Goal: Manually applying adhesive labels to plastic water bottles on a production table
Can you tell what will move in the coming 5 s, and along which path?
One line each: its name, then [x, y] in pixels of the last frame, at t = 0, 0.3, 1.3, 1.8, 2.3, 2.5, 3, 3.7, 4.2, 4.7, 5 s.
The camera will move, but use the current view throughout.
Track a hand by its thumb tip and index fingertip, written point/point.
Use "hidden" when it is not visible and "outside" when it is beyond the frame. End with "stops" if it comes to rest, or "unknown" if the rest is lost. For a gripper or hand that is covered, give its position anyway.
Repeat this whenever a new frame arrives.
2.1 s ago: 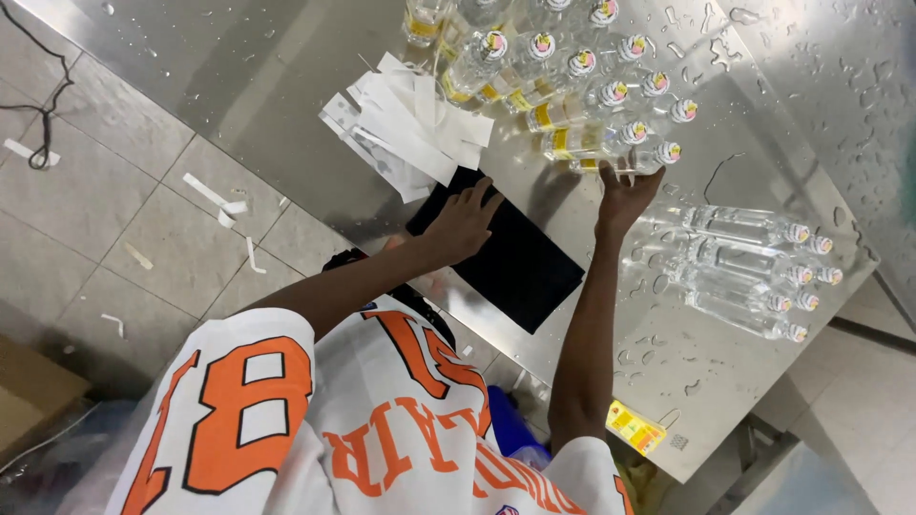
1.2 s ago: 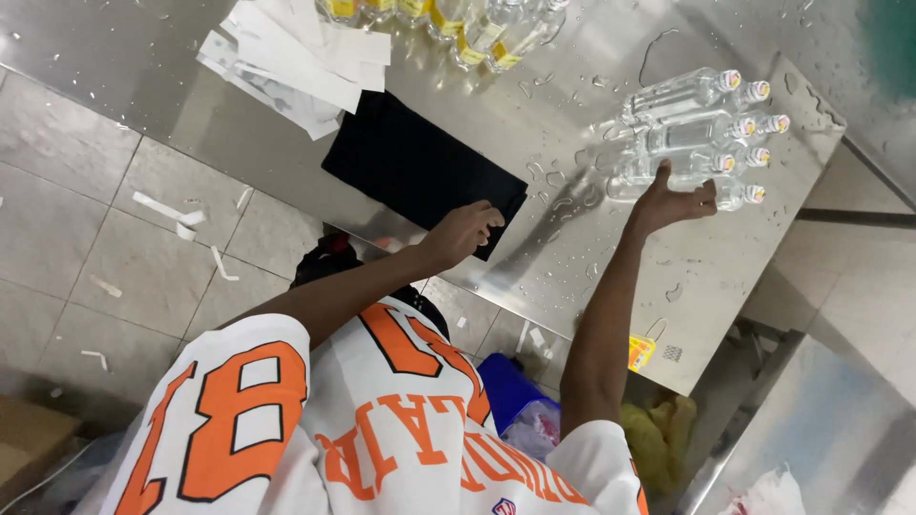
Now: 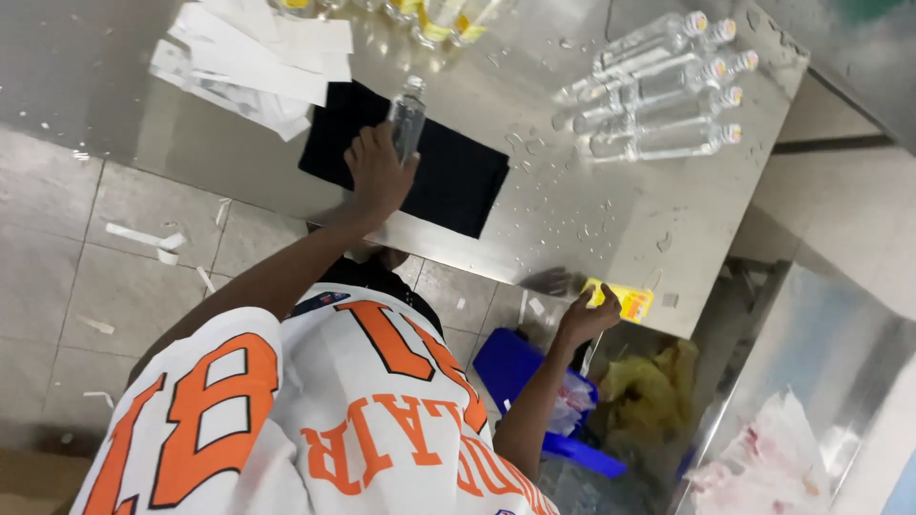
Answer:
clear plastic water bottle: [405, 126] [421, 142] [404, 151] stops
yellow adhesive label: [618, 299] [618, 298] [552, 260] [474, 220] [447, 198] [440, 190] [485, 179] [462, 207] [441, 143] [489, 152] [507, 174]
white label backing strip: hidden hidden hidden hidden hidden hidden hidden hidden [347, 95] [330, 51] hidden
left hand: [418, 154]/[391, 128] [466, 157]/[462, 140] [555, 227]/[555, 219] [474, 184]/[481, 178] [439, 149]/[446, 143] [450, 144]/[463, 132] [485, 166]/[492, 140] [472, 172]/[481, 168] [293, 69]/[311, 78] [358, 70]/[344, 34] [514, 170]/[522, 160]
right hand: [587, 287]/[602, 283] [582, 298]/[602, 291] [569, 250]/[584, 235] [481, 195]/[486, 184] [506, 176]/[499, 176] [519, 181]/[502, 176] [510, 185]/[499, 183] [486, 179]/[476, 180] [491, 178]/[480, 171] [517, 177]/[523, 155] [518, 185]/[517, 161]

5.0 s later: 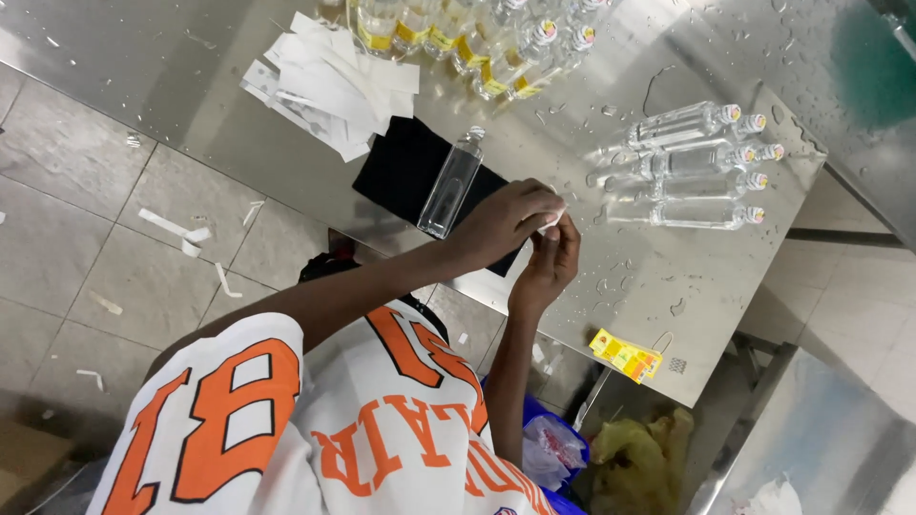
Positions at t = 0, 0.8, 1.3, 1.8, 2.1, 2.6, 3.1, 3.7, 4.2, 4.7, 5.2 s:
clear plastic water bottle: [451, 185] [451, 185] [451, 185] [451, 185] [451, 185] [451, 185] [451, 185] [451, 185] [451, 185] [471, 191] [471, 194]
yellow adhesive label: [550, 219] [512, 216] [524, 193] [561, 222] [534, 206] [473, 199] [440, 207] [439, 210] [444, 213] [472, 228] [492, 233]
left hand: [556, 216]/[563, 209] [527, 191]/[529, 189] [358, 75]/[361, 68] [432, 146]/[441, 122] [523, 220]/[529, 189] [455, 188]/[450, 189] [427, 196]/[415, 197] [423, 199]/[412, 202] [432, 203]/[420, 207] [447, 178]/[419, 164] [499, 175]/[462, 156]
right hand: [557, 230]/[558, 209] [537, 225]/[532, 207] [568, 229]/[578, 216] [579, 234]/[590, 217] [557, 221]/[554, 198] [494, 231]/[480, 231] [462, 224]/[463, 224] [460, 226]/[463, 227] [449, 222]/[459, 224] [467, 242]/[496, 229] [482, 248]/[505, 222]

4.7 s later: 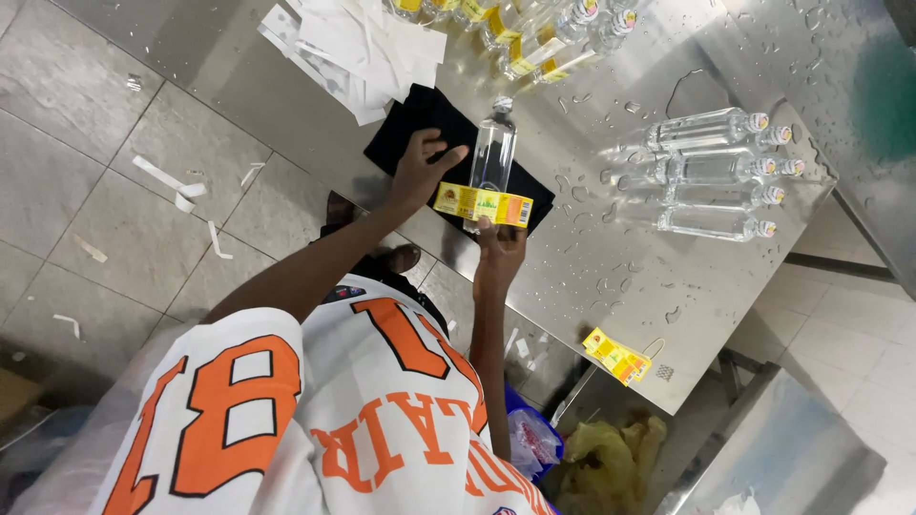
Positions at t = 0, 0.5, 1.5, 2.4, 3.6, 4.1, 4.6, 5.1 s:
clear plastic water bottle: [491, 164] [493, 166] [547, 200] [603, 83] stops
yellow adhesive label: [484, 206] [504, 212] [510, 202] [572, 97] stops
left hand: [467, 148]/[437, 132] [524, 148]/[487, 126] [499, 208]/[518, 164] [410, 202]/[410, 191] [263, 226]/[259, 230] unknown
right hand: [481, 217]/[510, 208] [497, 224]/[523, 200] [519, 187]/[544, 178] [569, 61]/[589, 75] outside outside [476, 242]/[478, 226] [589, 356]/[600, 356]

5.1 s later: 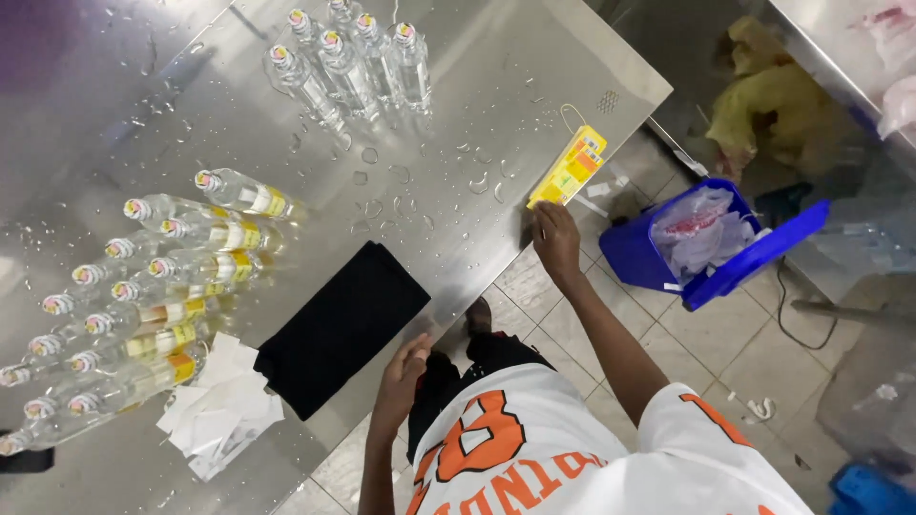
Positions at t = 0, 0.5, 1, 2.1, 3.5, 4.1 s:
clear plastic water bottle: [412, 69] [412, 69] [408, 119] [288, 351] stops
yellow adhesive label: [567, 169] [434, 299] [387, 383] [308, 404] [369, 356] [335, 369]
left hand: [421, 351]/[424, 333] [423, 292]/[394, 273] [355, 397]/[340, 393] [258, 435]/[275, 422] [304, 382]/[304, 360] [305, 383]/[279, 360]
right hand: [531, 215]/[532, 205] [435, 183]/[434, 170] [396, 147]/[410, 123] [283, 378]/[274, 366] [361, 331]/[358, 334] [327, 359]/[326, 361]

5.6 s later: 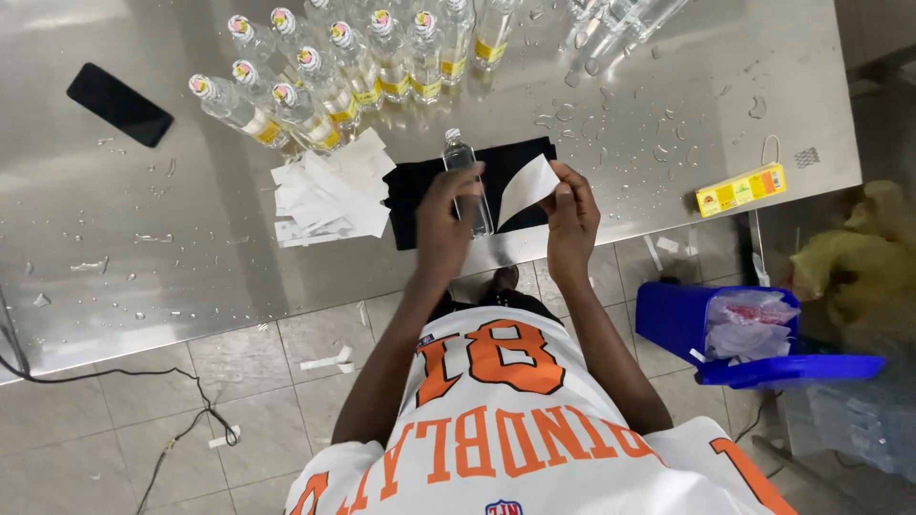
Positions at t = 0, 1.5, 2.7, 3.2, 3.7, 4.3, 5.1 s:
clear plastic water bottle: [465, 180] [465, 180] [465, 180] [465, 180] [473, 178] [466, 207] [491, 198]
yellow adhesive label: [527, 190] [609, 182] [473, 210] [473, 218] [479, 213] [499, 214] [509, 230]
left hand: [468, 186]/[472, 164] [311, 175]/[308, 169] [456, 216]/[442, 219] [453, 223]/[445, 226] [464, 216]/[456, 227] [460, 192]/[426, 190] [526, 191]/[475, 165]
right hand: [565, 186]/[554, 169] [655, 185]/[654, 161] [502, 203]/[505, 208] [497, 211]/[501, 215] [484, 214]/[500, 211] [514, 244]/[535, 193] [501, 246]/[519, 187]

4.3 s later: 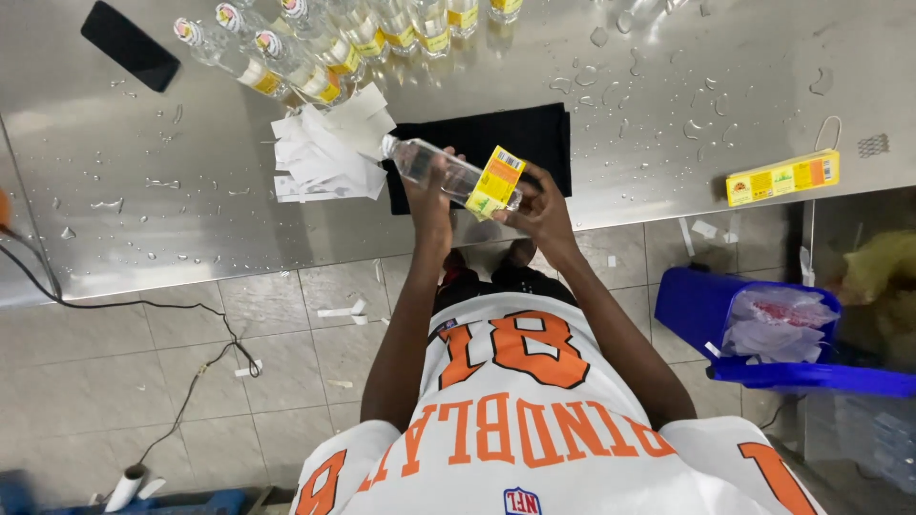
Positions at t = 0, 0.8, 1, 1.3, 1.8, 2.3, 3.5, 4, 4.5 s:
clear plastic water bottle: [447, 175] [467, 167] [512, 150] [531, 160] [508, 133] [463, 26] stops
clear plastic water bottle: hidden outside outside outside outside outside [533, 140] [470, 150] [496, 139]
yellow adhesive label: [495, 183] [498, 202] [480, 175] [487, 146] [479, 154] [466, 63] [463, 54] stops
yellow adhesive label: hidden hidden hidden hidden hidden [780, 153] [780, 153] [793, 165] [732, 170]
left hand: [441, 158]/[412, 153] [499, 164]/[450, 130] [514, 184]/[465, 123] [488, 186]/[465, 145] [484, 172]/[461, 128] [428, 185]/[415, 171] [434, 212]/[431, 198] [498, 170]/[455, 140] [539, 167]/[519, 139]
right hand: [495, 218]/[526, 165] [479, 220]/[502, 158] [479, 172]/[509, 144] [473, 170]/[510, 136] [461, 160]/[478, 114] [467, 46]/outside [538, 111]/[557, 107] [717, 191]/[750, 168] [745, 184]/[753, 173]

